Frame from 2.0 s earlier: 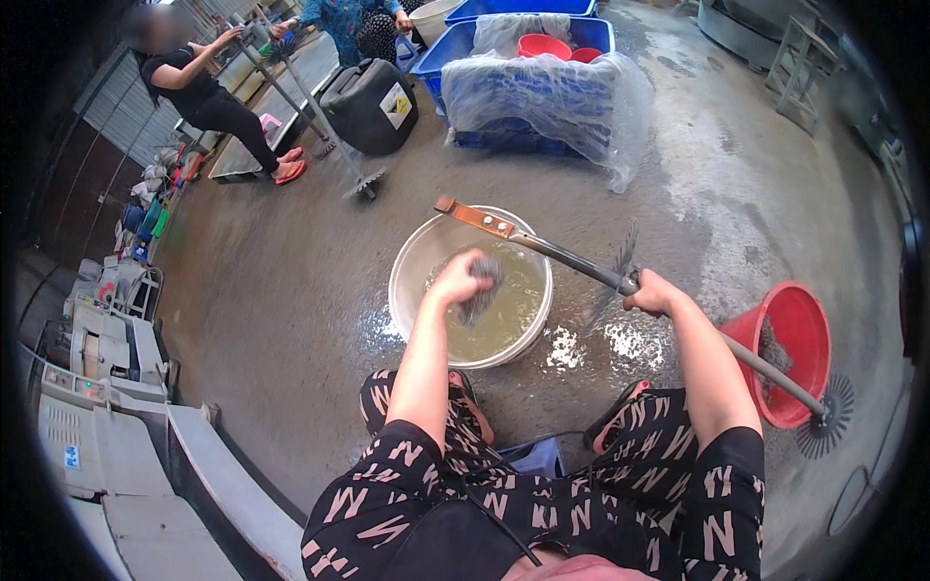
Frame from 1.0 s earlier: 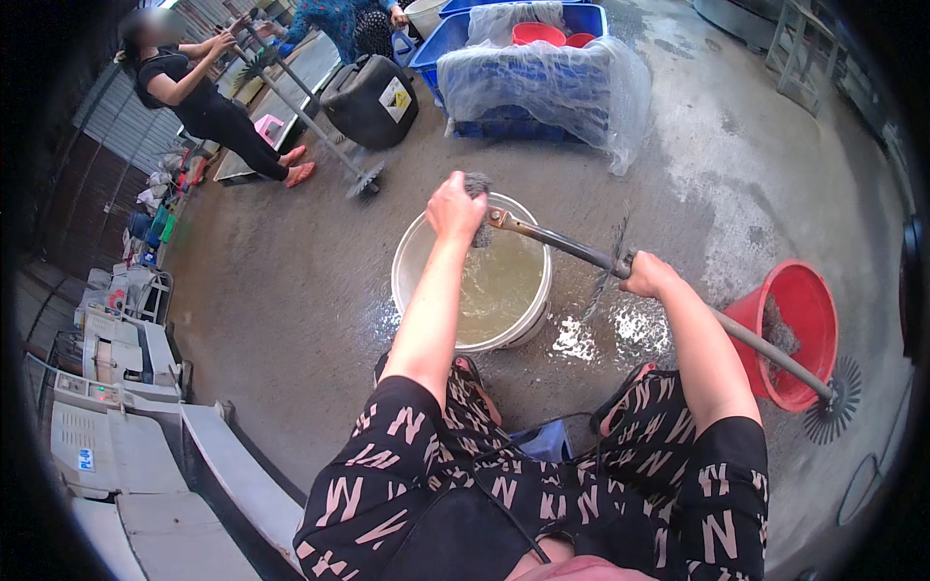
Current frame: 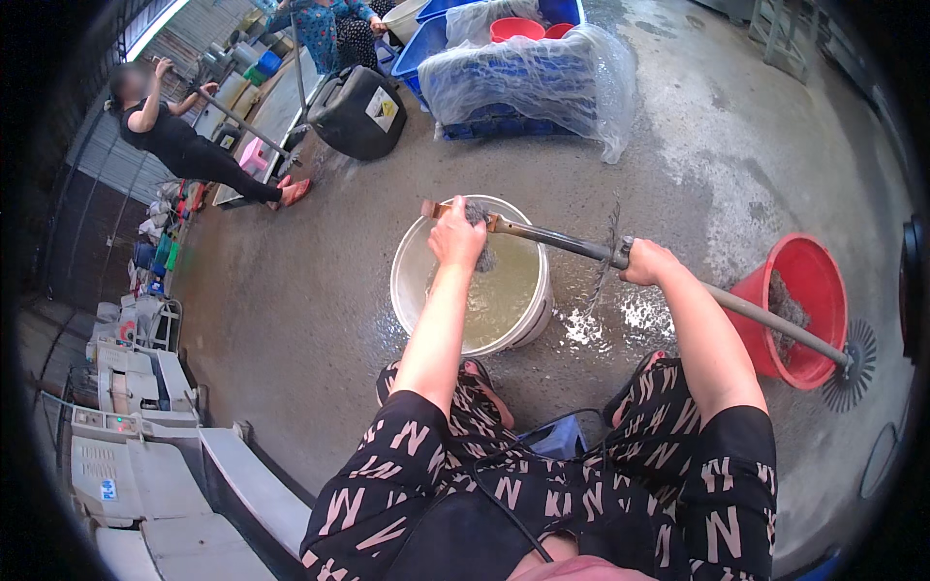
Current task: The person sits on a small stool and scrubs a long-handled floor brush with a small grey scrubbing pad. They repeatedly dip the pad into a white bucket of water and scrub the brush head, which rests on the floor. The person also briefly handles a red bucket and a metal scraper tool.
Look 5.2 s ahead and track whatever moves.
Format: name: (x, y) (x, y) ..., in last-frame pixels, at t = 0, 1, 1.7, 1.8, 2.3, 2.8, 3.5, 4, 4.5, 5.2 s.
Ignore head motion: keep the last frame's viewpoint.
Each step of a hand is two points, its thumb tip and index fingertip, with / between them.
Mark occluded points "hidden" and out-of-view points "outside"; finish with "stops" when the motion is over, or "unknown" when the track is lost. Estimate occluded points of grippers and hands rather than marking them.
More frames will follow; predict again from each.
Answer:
grey steel wool scrubbing pad: (477, 227) (474, 297) (494, 213) (524, 219) (511, 245) (479, 207) (492, 241) (483, 240) (481, 256) (494, 301)
left hand: (478, 220)/(464, 205) (473, 317)/(477, 302) (498, 219)/(489, 199) (526, 234)/(520, 211) (509, 251)/(503, 229) (481, 210)/(468, 195) (494, 249)/(478, 228) (484, 240)/(471, 222) (483, 245)/(471, 230) (492, 307)/(493, 292)

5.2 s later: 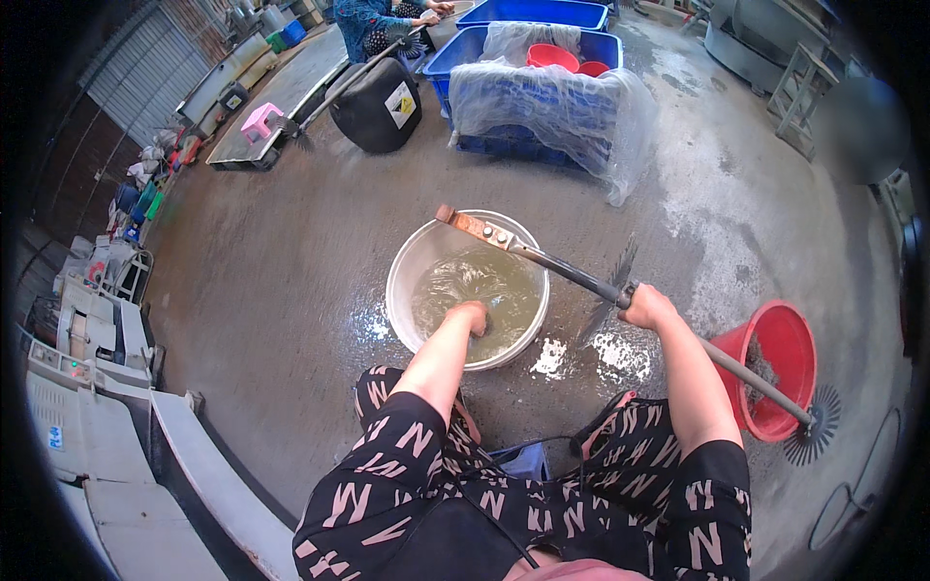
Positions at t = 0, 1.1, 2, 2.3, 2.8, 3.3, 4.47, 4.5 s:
grey steel wool scrubbing pad: (481, 318) (453, 282) (489, 233) (486, 233) (518, 241) hidden (465, 233) (458, 233)
long metal rod with bristle discs and scraper tip: (638, 306) (639, 305) (635, 304) (633, 304) (635, 305) (639, 305) (671, 325) (666, 324)
left hand: (479, 323)/(481, 309) (450, 271)/(445, 256) (497, 232)/(481, 214) (500, 239)/(492, 220) (524, 244)/(513, 226) (474, 323)/(476, 305) (473, 233)/(457, 215) (469, 231)/(453, 214)
right hand: (624, 317)/(634, 306) (625, 317)/(635, 306) (617, 317)/(631, 316) (616, 321)/(628, 318) (617, 318)/(628, 309) (623, 314)/(631, 305) (661, 330)/(660, 327) (658, 330)/(657, 327)

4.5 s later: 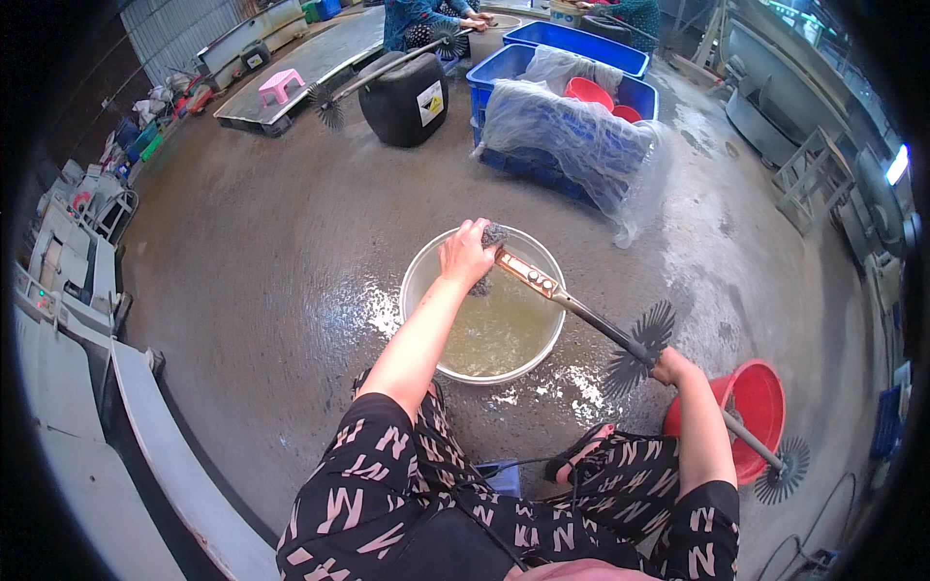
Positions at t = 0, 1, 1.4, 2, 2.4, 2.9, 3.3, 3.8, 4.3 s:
grey steel wool scrubbing pad: (490, 244) (458, 257) (486, 252) (473, 290) (480, 274) (489, 251) (505, 259) (536, 288) (511, 277)
left hand: (501, 245)/(488, 224) (467, 247)/(453, 232) (492, 239)/(476, 224) (473, 291)/(475, 273) (441, 339)/(456, 326) (500, 247)/(489, 226) (515, 255)/(504, 232) (534, 285)/(531, 261) (518, 277)/(511, 257)
right hand: (652, 371)/(651, 368) (647, 371)/(646, 359) (645, 370)/(644, 358) (650, 369)/(649, 360) (634, 358)/(633, 345) (654, 367)/(650, 355) (653, 366)/(653, 353) (653, 371)/(654, 356) (655, 377)/(653, 345)

